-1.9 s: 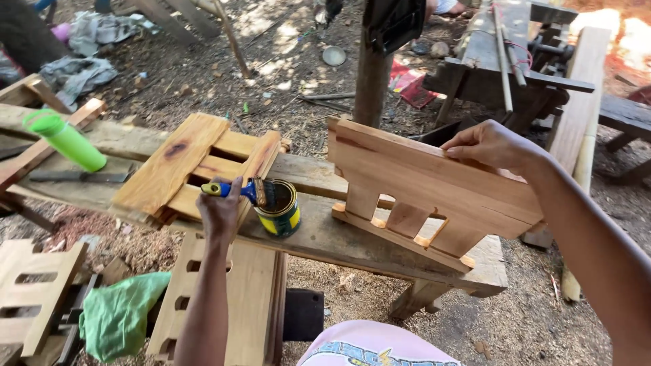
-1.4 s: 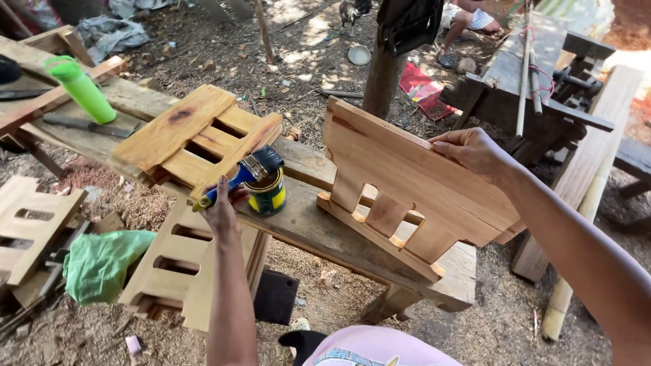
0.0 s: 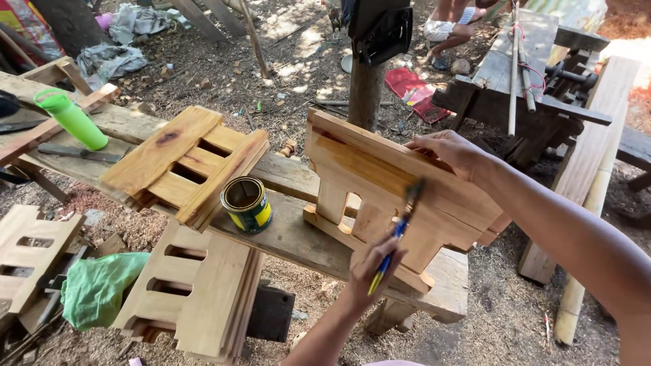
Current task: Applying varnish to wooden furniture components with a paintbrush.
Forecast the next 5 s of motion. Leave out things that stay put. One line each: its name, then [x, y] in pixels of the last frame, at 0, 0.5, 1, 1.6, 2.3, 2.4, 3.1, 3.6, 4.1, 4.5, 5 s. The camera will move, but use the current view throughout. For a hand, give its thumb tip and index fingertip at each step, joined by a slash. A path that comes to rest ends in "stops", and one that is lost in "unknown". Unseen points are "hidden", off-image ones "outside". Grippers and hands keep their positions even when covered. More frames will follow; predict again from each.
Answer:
paintbrush with blue and yellow handle: [399, 232] [284, 155] [371, 198] [261, 138] [355, 210] [306, 181] [323, 201] [355, 229] [291, 180] [299, 173] [411, 266]
left hand: [398, 241]/[393, 233] [279, 166]/[279, 164] [361, 209]/[361, 204] [255, 144]/[257, 148] [346, 218]/[347, 212] [301, 193]/[301, 190] [317, 210]/[320, 207] [353, 238]/[353, 235] [297, 195]/[297, 190] [295, 186]/[295, 183] [401, 276]/[404, 272]
right hand: [416, 134]/[406, 148] [441, 117]/[412, 155] [446, 108]/[409, 151] [440, 108]/[409, 149] stops

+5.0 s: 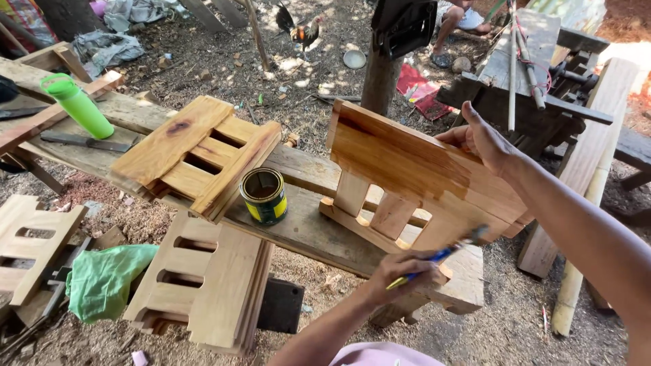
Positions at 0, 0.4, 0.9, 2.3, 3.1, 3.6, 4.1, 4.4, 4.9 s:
paintbrush with blue and yellow handle: [437, 257] [294, 187] [367, 215] [342, 196] [346, 189] [352, 184] [391, 225] [411, 238] [450, 220]
slatted wooden furniture panel: [415, 183] [418, 185] [418, 184] [425, 189] [414, 187] [429, 194] [433, 201] [433, 197] [420, 195]
left hand: [426, 266]/[430, 263] [308, 193]/[308, 190] [365, 232]/[369, 234] [353, 207]/[354, 202] [351, 205]/[354, 204] [351, 200]/[352, 196] [379, 243]/[379, 234] [395, 253]/[396, 248] [433, 231]/[434, 227]
right hand: [468, 103]/[435, 140] [466, 103]/[435, 138] [471, 99]/[437, 137] [467, 98]/[430, 139] [465, 100]/[427, 142] [468, 109]/[434, 151] [516, 128]/[461, 171] [550, 145]/[480, 178] [560, 152]/[493, 177]

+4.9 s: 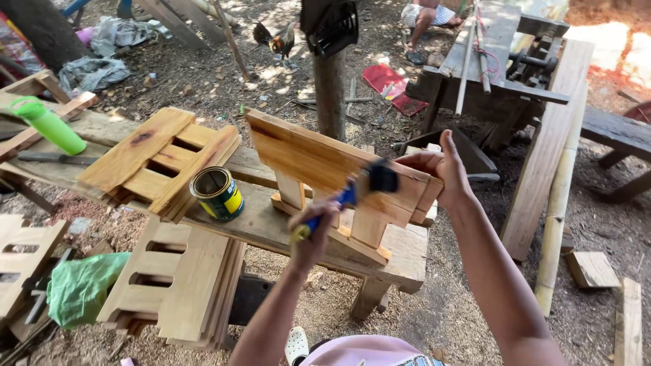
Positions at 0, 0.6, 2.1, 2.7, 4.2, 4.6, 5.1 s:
paintbrush with blue and yellow handle: [344, 199] [178, 175] [180, 165] [176, 163] [309, 186] [352, 183] [365, 189]
slatted wooden furniture panel: [336, 181] [348, 183] [358, 187] [355, 188] [347, 177] [347, 178] [351, 175]
left hand: [328, 210]/[330, 207] [167, 157]/[165, 169] [184, 147]/[179, 156] [183, 149]/[174, 156] [304, 202]/[305, 197] [333, 193]/[335, 189] [347, 195]/[351, 191]
right hand: [450, 131]/[402, 159] [456, 145]/[430, 166] [475, 160]/[453, 175] [469, 158]/[448, 173] [443, 142]/[431, 155] [440, 144]/[432, 152] [443, 143]/[434, 159]

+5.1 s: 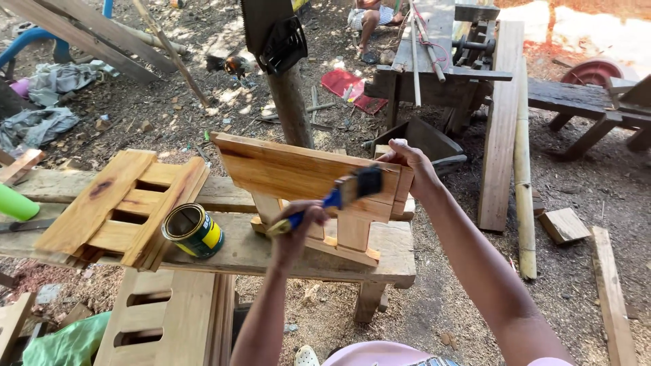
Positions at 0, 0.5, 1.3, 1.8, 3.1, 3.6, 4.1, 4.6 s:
paintbrush with blue and yellow handle: [329, 201] [338, 200] [318, 242] [339, 252] [274, 241] [315, 260] [261, 246] [395, 277]
left hand: [312, 212]/[315, 207] [320, 210]/[324, 205] [313, 260]/[314, 257] [328, 266]/[330, 262] [275, 256]/[276, 251] [314, 272]/[320, 276] [256, 252]/[261, 252] [396, 290]/[393, 280]

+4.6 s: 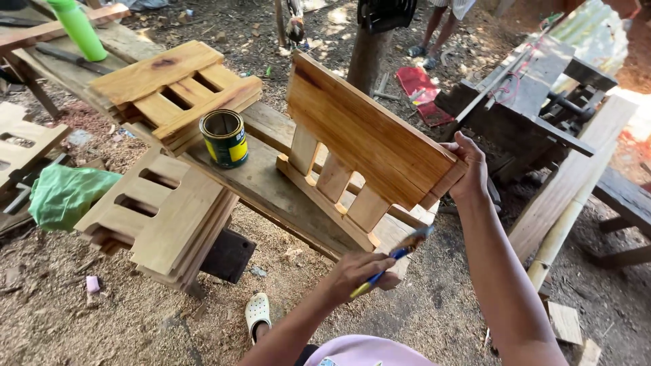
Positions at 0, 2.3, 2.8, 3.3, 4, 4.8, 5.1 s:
paintbrush with blue and yellow handle: [394, 258] hidden hidden [348, 169] [398, 227] [282, 134] [268, 139]
slatted wooden furniture panel: [361, 147] hidden hidden [351, 118] [376, 152] stops

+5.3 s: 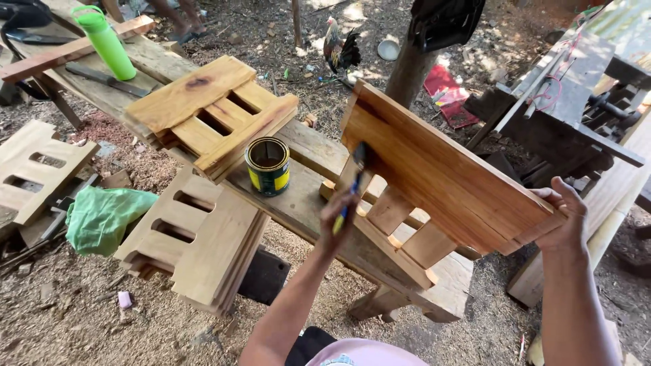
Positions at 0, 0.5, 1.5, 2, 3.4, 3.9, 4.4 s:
paintbrush with blue and yellow handle: [353, 187] [369, 206] [405, 250] [455, 297] [312, 242] [255, 130] [262, 137]
slatted wooden furniture panel: [429, 184] [429, 185] [426, 185] [432, 184] [426, 194] [438, 196] [438, 196]
left hand: [352, 199]/[354, 195] [357, 212]/[363, 211] [402, 262]/[406, 261] [453, 310]/[454, 308] [310, 248]/[311, 245] [258, 108]/[251, 121] [269, 121]/[260, 129]
right hand: [559, 181]/[538, 193] [560, 181]/[535, 192] [557, 179]/[533, 190] [559, 179]/[533, 190] [547, 185]/[523, 193] [567, 212]/[540, 214] [580, 220]/[559, 224]

